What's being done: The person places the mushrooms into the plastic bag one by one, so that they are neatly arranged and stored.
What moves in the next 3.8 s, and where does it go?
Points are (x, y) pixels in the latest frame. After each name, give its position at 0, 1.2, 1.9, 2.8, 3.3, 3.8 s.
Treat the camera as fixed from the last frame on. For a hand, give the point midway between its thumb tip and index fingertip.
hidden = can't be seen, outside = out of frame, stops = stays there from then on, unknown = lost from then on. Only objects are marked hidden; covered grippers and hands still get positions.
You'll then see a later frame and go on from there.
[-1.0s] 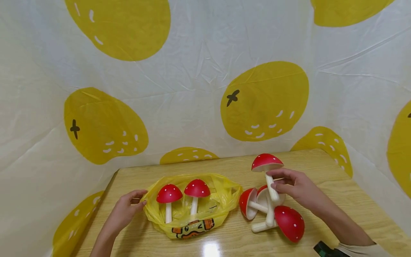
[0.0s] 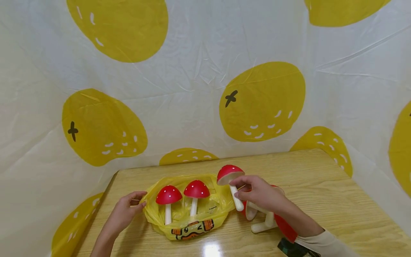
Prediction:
red toy mushroom with white stem: (232, 181) (212, 188) (211, 187) (212, 187) (211, 188) (215, 189)
right hand: (236, 191) (215, 199) (214, 202) (212, 205) (213, 206) (215, 210)

